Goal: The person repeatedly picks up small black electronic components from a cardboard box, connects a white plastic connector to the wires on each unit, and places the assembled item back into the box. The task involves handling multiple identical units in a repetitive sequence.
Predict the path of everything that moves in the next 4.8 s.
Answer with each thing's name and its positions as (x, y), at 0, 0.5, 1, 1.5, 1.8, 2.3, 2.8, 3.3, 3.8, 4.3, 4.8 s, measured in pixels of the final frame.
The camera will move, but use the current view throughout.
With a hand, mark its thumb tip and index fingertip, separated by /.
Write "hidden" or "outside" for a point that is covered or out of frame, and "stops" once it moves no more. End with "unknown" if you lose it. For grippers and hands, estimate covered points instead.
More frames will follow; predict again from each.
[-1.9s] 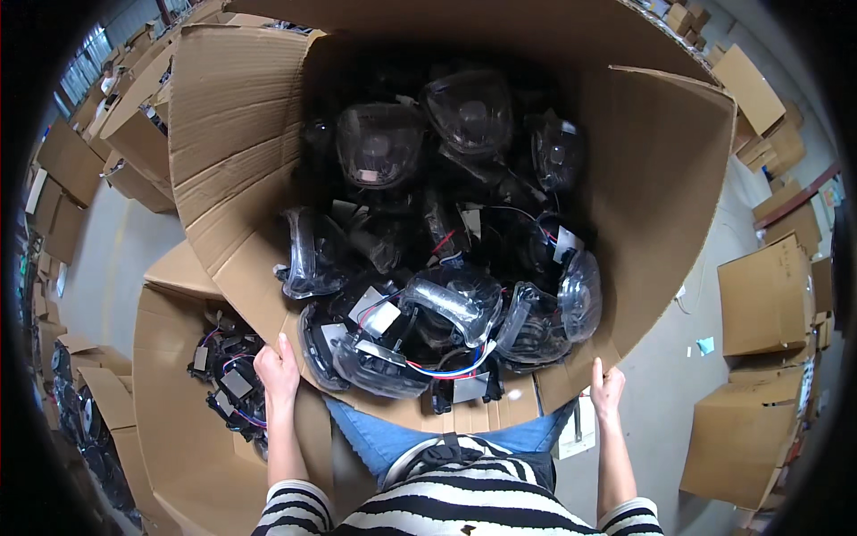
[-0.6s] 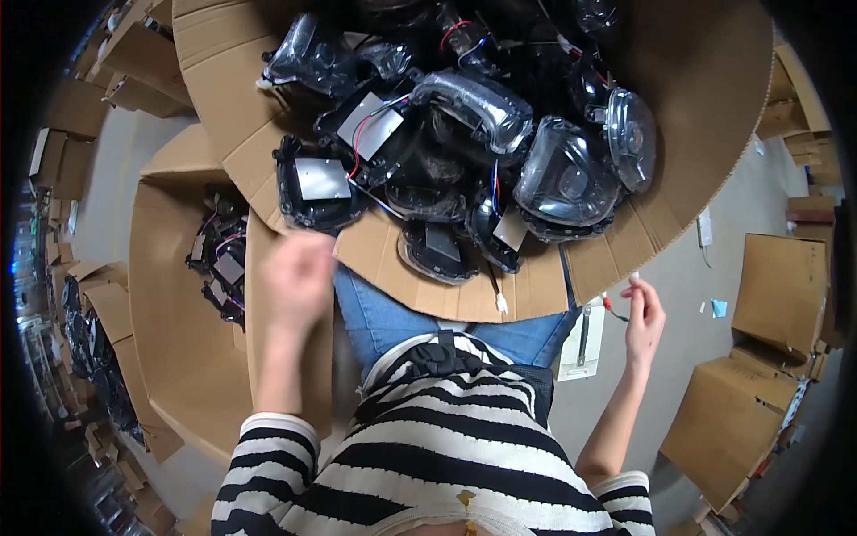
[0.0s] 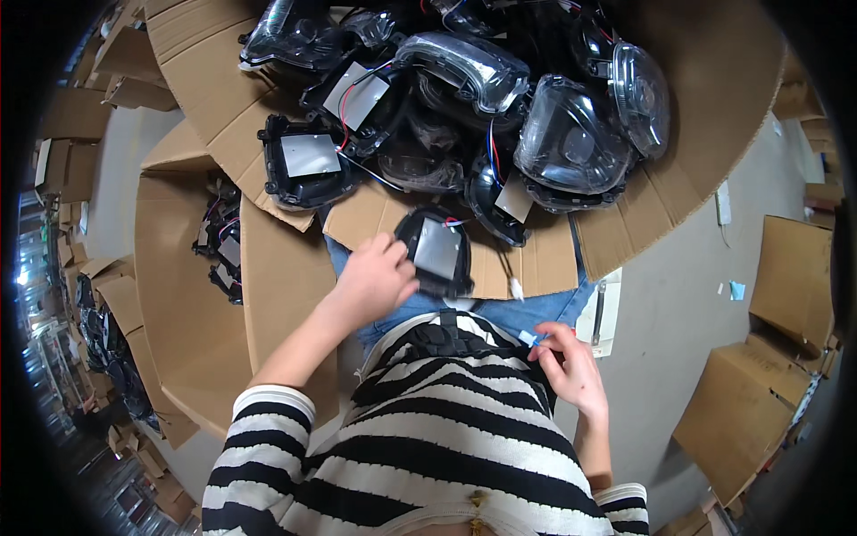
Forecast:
small black lamp with clear lens and wires: (434, 251) (473, 246) (472, 268) (460, 277) (477, 208) (454, 281) (455, 270) (454, 272) (469, 267) (475, 271) (459, 253)
white test connector with blue wire: (530, 339) (509, 332) (511, 336) (514, 345) (508, 365) (513, 374) (488, 351) (491, 340) (551, 380) (544, 372) (572, 368)
left hand: (413, 292)/(410, 274) (465, 244)/(449, 223) (461, 246)/(450, 233) (441, 271)/(441, 259) (396, 219)/(413, 212) (458, 345)/(471, 308) (454, 322)/(473, 278) (456, 321)/(472, 278) (450, 344)/(470, 332) (441, 346)/(462, 336) (314, 353)/(335, 339)
right hand: (545, 349)/(541, 330) (528, 341)/(521, 327) (529, 341)/(522, 332) (533, 354)/(528, 342) (524, 376)/(523, 362) (525, 374)/(527, 366) (501, 358)/(508, 356) (503, 345)/(506, 344) (561, 378)/(564, 372) (556, 371)/(561, 366) (575, 371)/(579, 365)

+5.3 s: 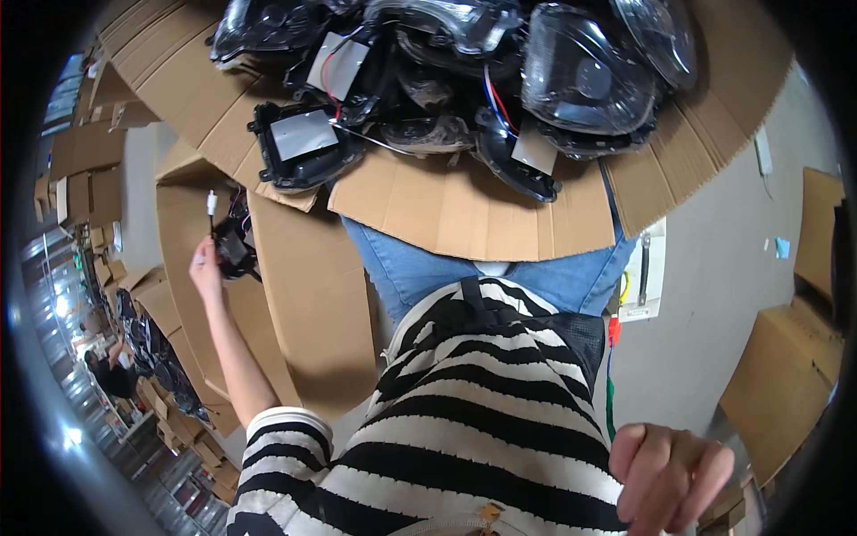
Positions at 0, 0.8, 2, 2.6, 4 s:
squarish black lamp with clear lens and wires: (304, 145) (310, 145) (382, 227) (395, 228) (408, 219)
white test connector with blue wire: hidden hidden (583, 396) (417, 328) (422, 303)
left hand: (202, 245)/(205, 240) (342, 135)/(331, 111) (283, 223)/(292, 220) (359, 285)/(352, 245) (389, 300)/(408, 256)
right hand: outside/(675, 532) outside/(695, 527) (593, 392)/(585, 385) (436, 332)/(439, 322) (440, 306)/(446, 304)

